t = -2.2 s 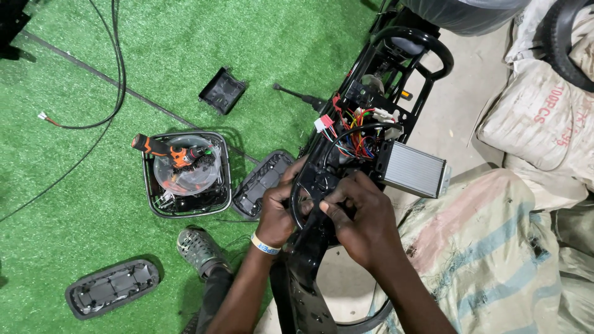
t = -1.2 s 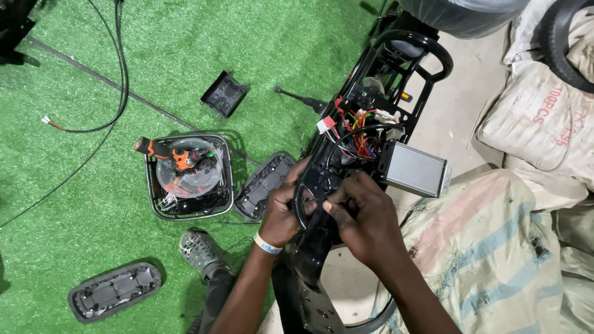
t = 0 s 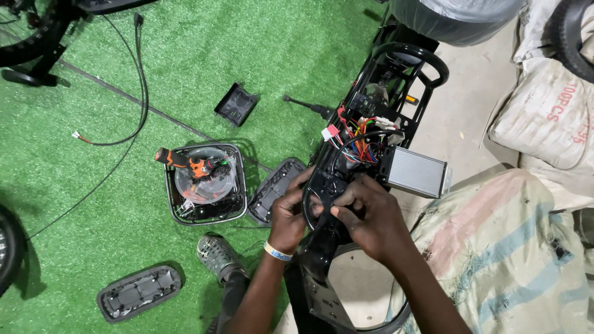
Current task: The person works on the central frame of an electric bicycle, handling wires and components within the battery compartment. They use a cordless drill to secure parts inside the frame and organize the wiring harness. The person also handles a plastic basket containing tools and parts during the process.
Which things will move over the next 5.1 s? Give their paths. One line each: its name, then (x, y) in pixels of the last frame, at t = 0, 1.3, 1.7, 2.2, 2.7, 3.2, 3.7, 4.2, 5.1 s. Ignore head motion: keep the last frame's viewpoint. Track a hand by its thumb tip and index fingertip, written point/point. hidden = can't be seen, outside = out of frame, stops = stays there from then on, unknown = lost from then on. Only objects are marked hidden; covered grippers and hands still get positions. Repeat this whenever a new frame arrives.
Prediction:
orange and black cordless drill: (188, 164) (175, 170) (174, 182) (51, 288) outside hidden hidden (526, 277) (462, 237)
left hand: (325, 208)/(320, 202) (167, 205)/(163, 196) (178, 230)/(168, 193) (81, 308)/(53, 278) unknown
right hand: (335, 208)/(339, 202) (204, 173)/(202, 162) (184, 196)/(194, 195) (72, 291)/(78, 269) outside unknown

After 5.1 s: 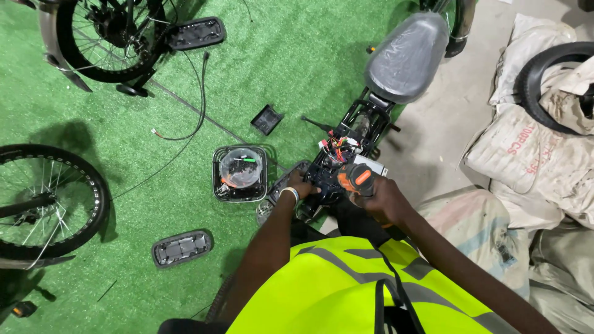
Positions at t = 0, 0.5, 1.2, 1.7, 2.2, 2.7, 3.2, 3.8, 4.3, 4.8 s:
orange and black cordless drill: (360, 184) (360, 191) (346, 184) (343, 184) (347, 183) (346, 181) (340, 182) (330, 175) (336, 176) (335, 177)
left hand: (312, 183)/(308, 177) (325, 190)/(319, 183) (312, 186)/(309, 181) (315, 183)/(312, 181) (312, 180)/(311, 181) (305, 177)/(309, 180) (315, 179)/(312, 179) (319, 181)/(315, 178) (316, 179)/(316, 179) (313, 179)/(312, 180)
right hand: (354, 199)/(355, 190) (354, 204)/(358, 193) (341, 197)/(343, 186) (338, 197)/(339, 189) (344, 193)/(346, 188) (342, 190)/(345, 186) (338, 192)/(342, 181) (327, 195)/(339, 189) (332, 190)/(340, 189) (333, 193)/(343, 189)

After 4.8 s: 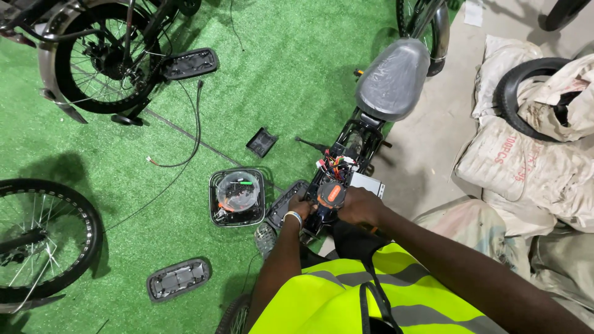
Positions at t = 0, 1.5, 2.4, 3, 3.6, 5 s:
orange and black cordless drill: (335, 197) (332, 191) (362, 192) (361, 202) (367, 196) (357, 204)
left hand: (311, 199)/(310, 200) (317, 203)/(315, 200) (318, 213)/(313, 208) (308, 229)/(303, 225) (334, 213)/(317, 225) (328, 213)/(323, 214)
right hand: (335, 213)/(343, 209) (343, 190)/(352, 197) (359, 212)/(366, 215) (362, 215)/(367, 217) (379, 214)/(376, 209) (371, 211)/(368, 199)

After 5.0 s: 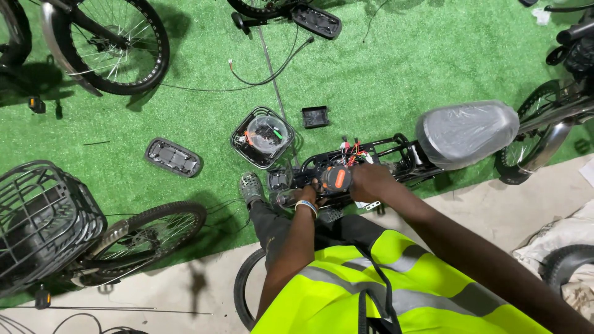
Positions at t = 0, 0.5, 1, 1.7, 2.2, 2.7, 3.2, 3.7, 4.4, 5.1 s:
orange and black cordless drill: (341, 180) (343, 168) (339, 176) (346, 172) (341, 169) (344, 169) (342, 173) (345, 177) (341, 169) (332, 169)
left hand: (314, 185)/(310, 185) (307, 188)/(311, 185) (313, 189)/(304, 184) (325, 197)/(308, 184) (317, 187)/(310, 191) (321, 181)/(316, 188) (321, 193)/(318, 187) (316, 184)/(314, 190) (312, 184)/(314, 187) (312, 191)/(312, 191)
right hand: (347, 193)/(353, 185) (333, 191)/(345, 182) (346, 187)/(346, 189) (358, 181)/(356, 172) (351, 171)/(356, 172) (336, 190)/(354, 185) (331, 190)/(353, 188) (332, 190)/(335, 188) (324, 181)/(329, 178) (310, 176)/(331, 180)

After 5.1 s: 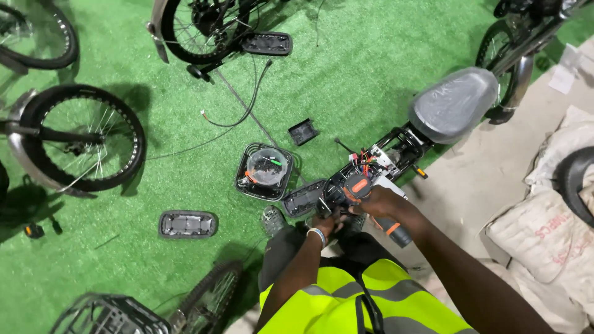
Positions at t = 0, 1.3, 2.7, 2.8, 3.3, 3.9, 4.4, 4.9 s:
left hand: (341, 211)/(341, 211) (326, 200)/(325, 207) (335, 223)/(327, 205) (331, 225)/(326, 210) (320, 210)/(320, 205) (321, 197)/(320, 184) (331, 193)/(324, 196) (332, 201)/(322, 201)
right hand: (347, 209)/(363, 202) (361, 218)/(370, 206) (362, 226)/(373, 207) stops

